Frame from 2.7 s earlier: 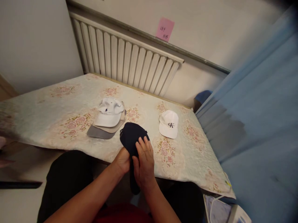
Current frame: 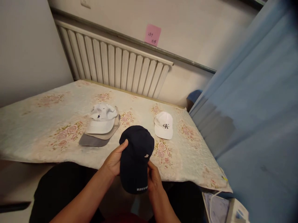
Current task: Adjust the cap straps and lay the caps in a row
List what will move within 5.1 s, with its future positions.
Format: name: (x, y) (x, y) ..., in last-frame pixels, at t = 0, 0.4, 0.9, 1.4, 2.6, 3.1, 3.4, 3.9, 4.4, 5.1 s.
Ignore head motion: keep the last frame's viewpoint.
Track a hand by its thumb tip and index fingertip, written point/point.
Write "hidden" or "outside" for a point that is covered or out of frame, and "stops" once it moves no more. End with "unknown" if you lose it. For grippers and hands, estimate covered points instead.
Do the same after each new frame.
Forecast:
navy baseball cap: (136, 155) (136, 156) (135, 157) (136, 159) (130, 149) (130, 151) (130, 151) (130, 151) (129, 151) (133, 149)
left hand: (131, 142)/(141, 145) (131, 144)/(140, 146) (127, 147)/(136, 146) (125, 151)/(131, 148) (123, 136)/(133, 140) (123, 140)/(132, 143) (123, 141)/(132, 142) (122, 141)/(131, 144) (122, 141)/(130, 143) (124, 142)/(131, 139)
right hand: (144, 159)/(140, 158) (146, 159)/(142, 159) (148, 158)/(144, 156) (152, 159)/(148, 157) (145, 144)/(141, 144) (144, 147)/(142, 145) (144, 147)/(141, 146) (143, 147)/(139, 147) (143, 147)/(139, 147) (146, 147)/(145, 147)

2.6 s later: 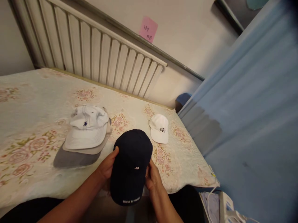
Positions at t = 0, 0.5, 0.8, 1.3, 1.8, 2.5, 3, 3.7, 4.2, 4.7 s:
navy baseball cap: (131, 164) (132, 165) (132, 166) (131, 166) (131, 166) (135, 163) (133, 163) (131, 163) (128, 159) (127, 157)
left hand: (122, 149)/(134, 152) (123, 153)/(133, 156) (123, 154)/(132, 154) (121, 155)/(132, 156) (122, 156)/(131, 156) (125, 156)/(133, 151) (124, 154)/(132, 151) (122, 152)/(132, 154) (119, 148)/(130, 150) (117, 146)/(130, 149)

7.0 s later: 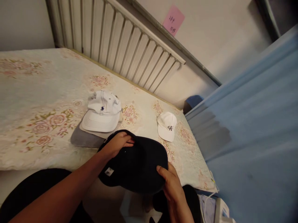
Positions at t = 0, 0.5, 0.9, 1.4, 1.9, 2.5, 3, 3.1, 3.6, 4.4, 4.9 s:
navy baseball cap: (134, 162) (133, 161) (132, 165) (135, 164) (142, 158) (148, 156) (151, 154) (151, 154) (152, 144) (143, 141) (145, 143)
left hand: (135, 137)/(135, 138) (137, 139)/(138, 138) (141, 149)/(140, 151) (141, 153)/(141, 155) (136, 154)/(134, 157) (132, 159)/(134, 163) (133, 154)/(137, 152) (133, 152)/(137, 150) (139, 150)/(144, 150) (136, 145)/(141, 141) (137, 150)/(142, 145)
right hand: (157, 166)/(154, 162) (157, 165)/(155, 159) (156, 166)/(153, 159) (160, 164)/(157, 156) (167, 162)/(165, 155) (171, 160)/(169, 152) (172, 159)/(170, 151) (172, 159)/(170, 151) (170, 161)/(165, 149) (161, 163)/(160, 150) (161, 161)/(157, 158)

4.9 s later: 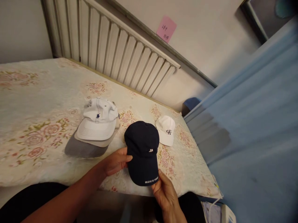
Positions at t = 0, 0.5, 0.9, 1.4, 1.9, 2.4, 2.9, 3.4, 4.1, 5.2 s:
navy baseball cap: (142, 151) (144, 144) (150, 125) (149, 120) (147, 122) (147, 122) (151, 112) (149, 119) (148, 121) (145, 121)
left hand: (133, 158)/(140, 152) (134, 152)/(138, 149) (133, 147)/(132, 149) (132, 146)/(132, 149) (133, 147)/(132, 149) (132, 147)/(131, 149) (130, 146)/(129, 149) (132, 147)/(130, 149) (132, 147)/(131, 150) (129, 150)/(129, 151)
right hand: (159, 168)/(156, 165) (155, 166)/(154, 156) (156, 140)/(157, 135) (153, 133)/(154, 130) (152, 136)/(155, 134) (152, 135)/(155, 134) (155, 125)/(157, 123) (153, 133)/(155, 132) (152, 135)/(155, 135) (131, 139)/(131, 135)

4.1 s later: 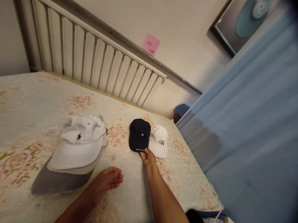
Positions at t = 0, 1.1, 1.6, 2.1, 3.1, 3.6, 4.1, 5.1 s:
white cap with polo player logo: (80, 139) (80, 139) (78, 140) (84, 115) (120, 170) (120, 189) (121, 198) (135, 207)
right hand: (146, 149)/(148, 149) (120, 160)/(120, 155) (95, 154)/(96, 152) (98, 132)/(100, 127) (133, 188)/(131, 177) (146, 173)/(140, 170) (148, 179)/(146, 166) (166, 188)/(164, 165)

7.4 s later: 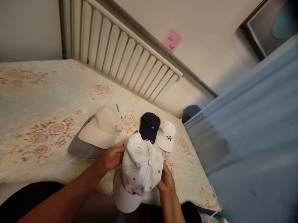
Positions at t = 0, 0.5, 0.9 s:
white cap with polo player logo: (140, 170) (139, 172) (154, 171)
left hand: (130, 149)/(135, 138) (127, 141)/(134, 139) (134, 156)/(139, 148)

